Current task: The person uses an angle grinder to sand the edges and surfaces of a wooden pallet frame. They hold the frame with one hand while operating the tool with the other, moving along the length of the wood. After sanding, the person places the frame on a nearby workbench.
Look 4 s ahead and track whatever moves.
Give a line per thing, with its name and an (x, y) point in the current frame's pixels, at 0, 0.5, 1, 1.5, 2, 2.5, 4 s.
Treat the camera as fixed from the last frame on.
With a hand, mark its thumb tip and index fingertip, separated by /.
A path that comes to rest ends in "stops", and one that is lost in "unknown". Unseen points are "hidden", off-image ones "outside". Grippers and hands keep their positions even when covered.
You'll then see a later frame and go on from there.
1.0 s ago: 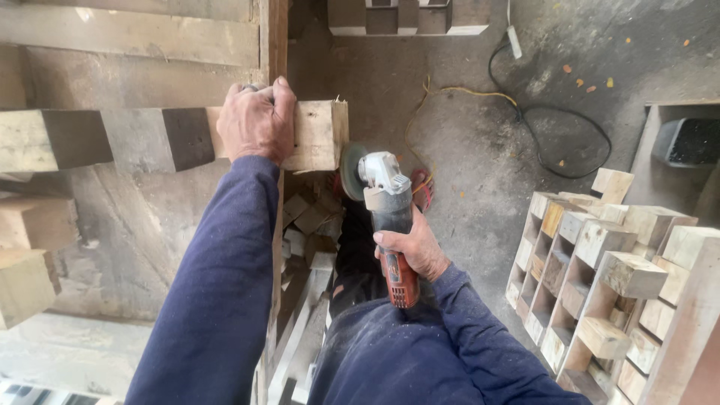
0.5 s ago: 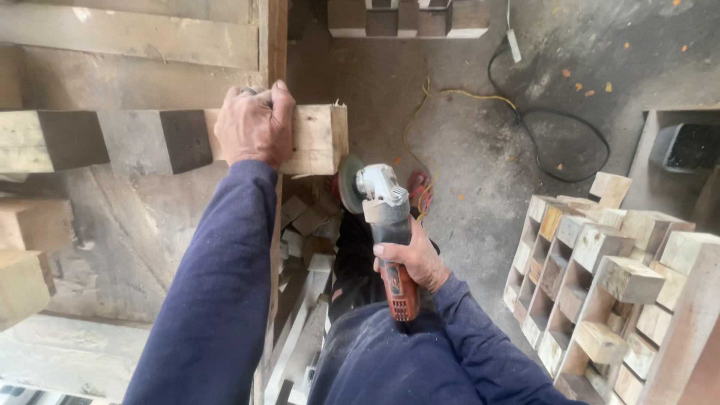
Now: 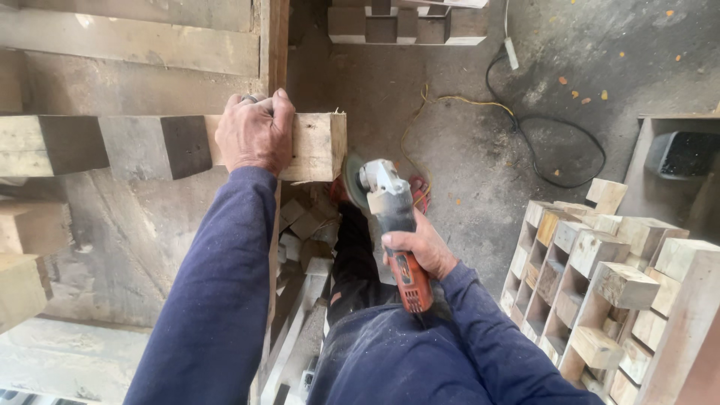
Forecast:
orange and black angle grinder: (394, 228) (396, 226) (390, 214) (395, 216) (392, 208) (398, 226) (402, 183)
right hand: (387, 237)/(384, 212) (386, 235)/(388, 205) (381, 225)/(383, 197) (384, 225)/(383, 198) (388, 213)/(385, 191) (393, 233)/(391, 217) (398, 184)/(389, 171)

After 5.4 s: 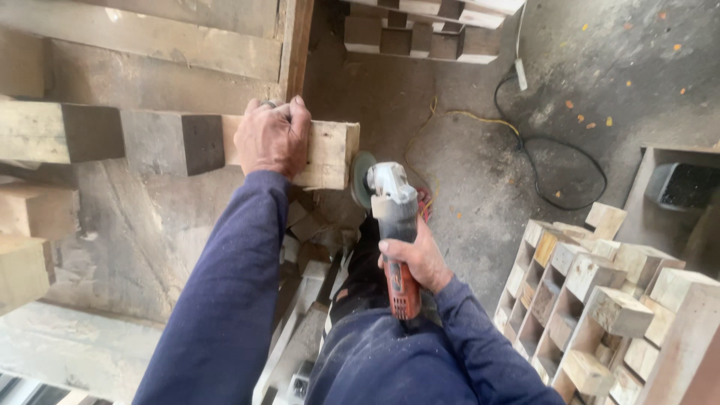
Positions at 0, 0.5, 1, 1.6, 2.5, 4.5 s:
orange and black angle grinder: (396, 233) (396, 228) (419, 77) outside outside hidden
wooden pallet plank with three blocks: (180, 143) (182, 147) (146, 160) (122, 145) (148, 121) (179, 153)
left hand: (297, 100)/(295, 125) (298, 103)/(298, 128) (344, 156)/(320, 118) (329, 112)/(265, 52) (155, 86)/(142, 98) (146, 117)/(134, 129)
right hand: (384, 247)/(384, 218) (386, 240)/(389, 214) (395, 112)/(405, 48) outside outside (161, 93)/(136, 47)

